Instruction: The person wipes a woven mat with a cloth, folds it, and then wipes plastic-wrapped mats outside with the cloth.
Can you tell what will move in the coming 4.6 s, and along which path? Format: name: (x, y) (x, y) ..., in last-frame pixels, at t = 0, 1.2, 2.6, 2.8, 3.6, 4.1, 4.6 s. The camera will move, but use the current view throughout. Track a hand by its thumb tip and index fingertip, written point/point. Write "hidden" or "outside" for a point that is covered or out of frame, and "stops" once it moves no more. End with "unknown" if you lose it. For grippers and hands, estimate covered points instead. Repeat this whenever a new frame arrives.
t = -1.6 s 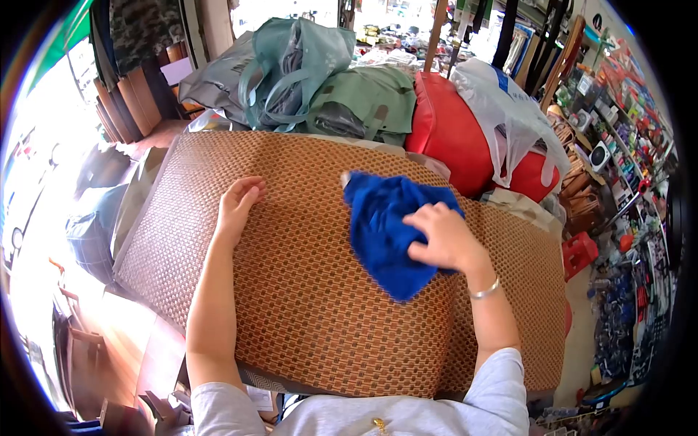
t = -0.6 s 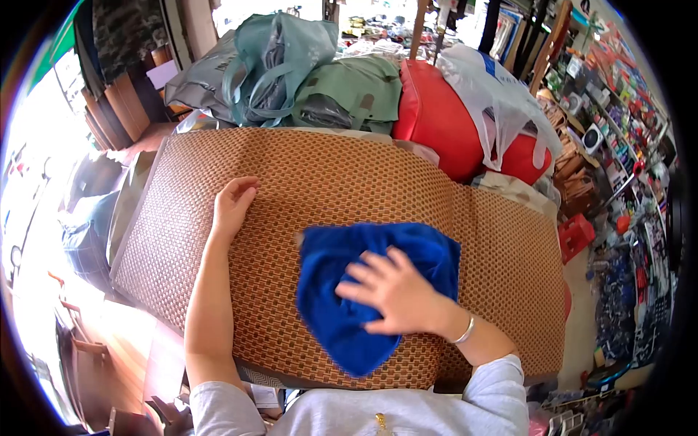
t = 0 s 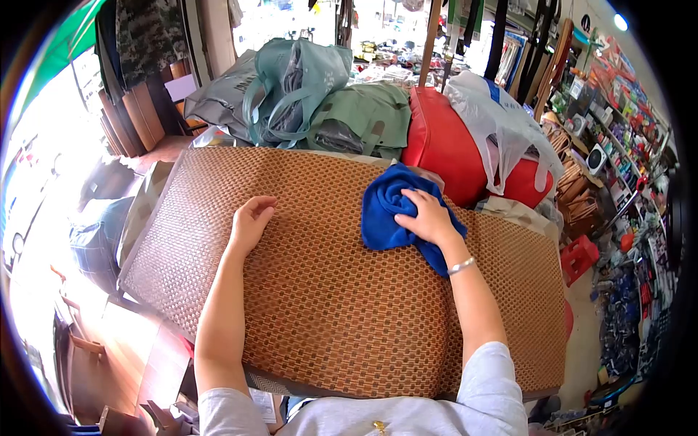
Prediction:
blue cloth: (406, 213) (381, 309) (436, 236) (442, 240) (451, 234) (375, 307) (450, 251)
right hand: (395, 220)/(402, 193) (381, 347)/(363, 308) (438, 237)/(456, 216) (435, 244)/(447, 222) (444, 237)/(455, 221) (361, 347)/(349, 308) (441, 255)/(452, 232)

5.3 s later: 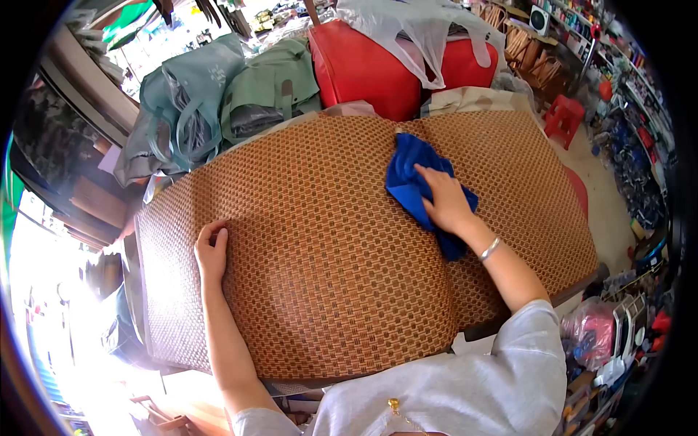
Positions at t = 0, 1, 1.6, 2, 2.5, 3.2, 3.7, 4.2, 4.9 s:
blue cloth: (425, 187) (436, 262) (357, 289) (479, 195) (310, 254) (375, 172) (291, 196) (355, 216) (372, 160)
right hand: (416, 196)/(418, 164) (427, 303)/(435, 250) (360, 331)/(345, 286) (480, 202)/(495, 175) (313, 315)/(301, 290) (364, 200)/(363, 170) (290, 229)/(283, 206) (362, 274)/(346, 241) (356, 181)/(359, 152)

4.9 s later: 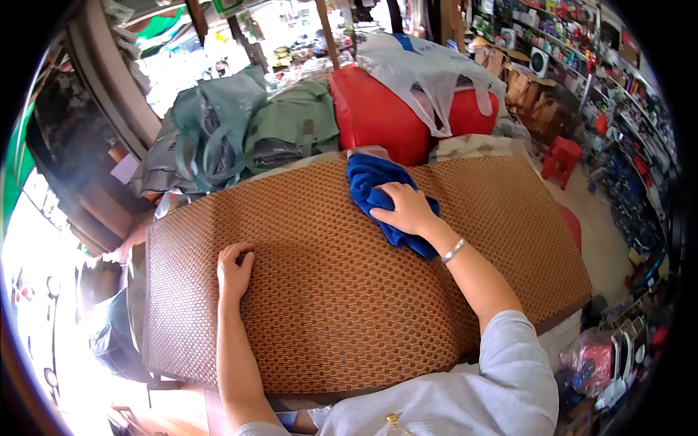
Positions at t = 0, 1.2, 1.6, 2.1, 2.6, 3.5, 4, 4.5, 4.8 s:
blue cloth: (387, 198) (526, 265) (542, 264) (564, 269) (481, 294) (441, 209) (527, 173) (444, 204) (528, 182)
left hand: (249, 255)/(248, 248) (337, 263)/(336, 238) (344, 243)/(336, 219) (346, 229)/(334, 211) (357, 237)/(347, 216) (349, 235)/(343, 222) stops
right hand: (373, 216)/(376, 191) (521, 285)/(527, 267) (525, 282)/(529, 261) (555, 286)/(562, 266) (464, 332)/(463, 307) (425, 227)/(427, 207) (519, 166)/(526, 159) (432, 219)/(434, 207) (518, 179)/(524, 170)

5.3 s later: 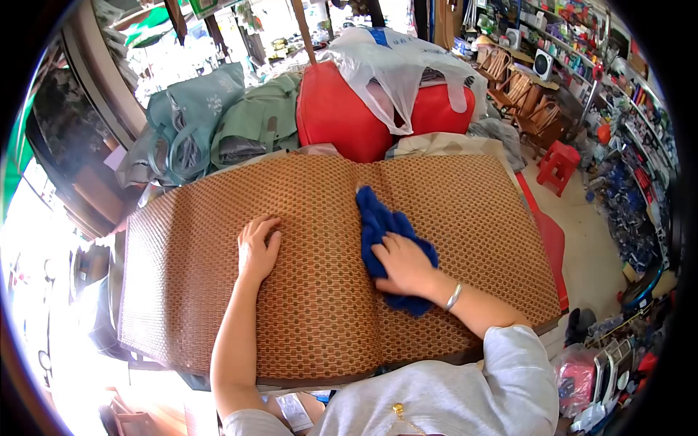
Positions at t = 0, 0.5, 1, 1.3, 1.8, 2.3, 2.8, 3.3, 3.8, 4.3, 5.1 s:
blue cloth: (393, 249) (403, 303) (380, 186) (411, 299) (429, 167) (426, 281) (459, 192) (445, 232) (468, 220) (467, 188) (458, 208)
right hand: (378, 279)/(378, 250) (414, 331)/(395, 322) (370, 198)/(371, 181) (421, 339)/(403, 319) (422, 174)/(424, 160) (437, 320)/(427, 296) (457, 203)/(459, 186) (442, 260)/(439, 239) (472, 237)/(472, 217) (459, 196)/(463, 179) (460, 217)/(461, 198)

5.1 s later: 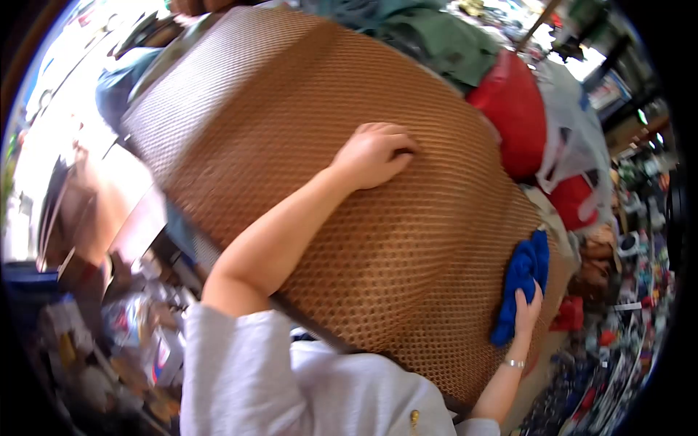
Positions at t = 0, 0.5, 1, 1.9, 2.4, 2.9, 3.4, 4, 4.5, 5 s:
blue cloth: (522, 283) (495, 227) (452, 293) (511, 280) (546, 270) (504, 211) (539, 304) (518, 253) (529, 311) (521, 264)
right hand: (518, 292)/(530, 279) (486, 235)/(498, 214) (448, 323)/(449, 299) (515, 294)/(525, 279) (547, 257)/(558, 254) (501, 214)/(510, 198) (542, 294)/(555, 294) (518, 259)/(526, 247) (520, 307)/(537, 296) (517, 272)/(524, 259)

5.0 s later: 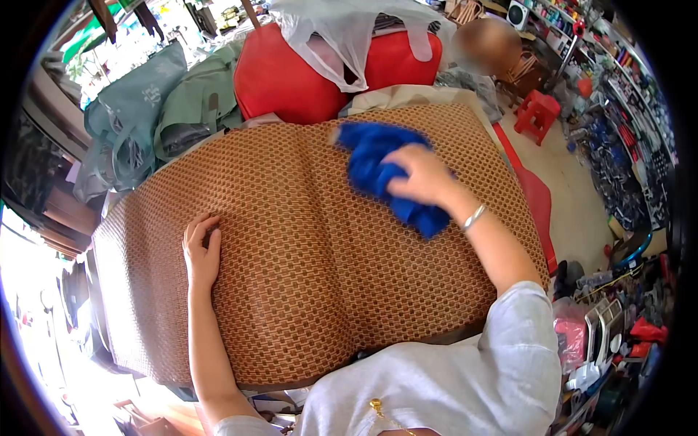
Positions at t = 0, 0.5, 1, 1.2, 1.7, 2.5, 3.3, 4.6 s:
blue cloth: (390, 172) (413, 242) (501, 218) (515, 256) (402, 292) (325, 227) (214, 221) (206, 225)
left hand: (215, 230)/(214, 219) (215, 229)/(215, 218) (215, 231)/(213, 219) (215, 230)/(214, 219) (217, 237)/(214, 225) (206, 327)/(191, 302) (172, 364)/(173, 356) (171, 368)/(174, 359)
right hand: (393, 183)/(390, 165) (406, 281)/(401, 253) (494, 227)/(502, 208) (503, 259)/(516, 238) (413, 316)/(409, 286) (330, 228)/(319, 202) (190, 245)/(179, 222) (202, 253)/(184, 242)

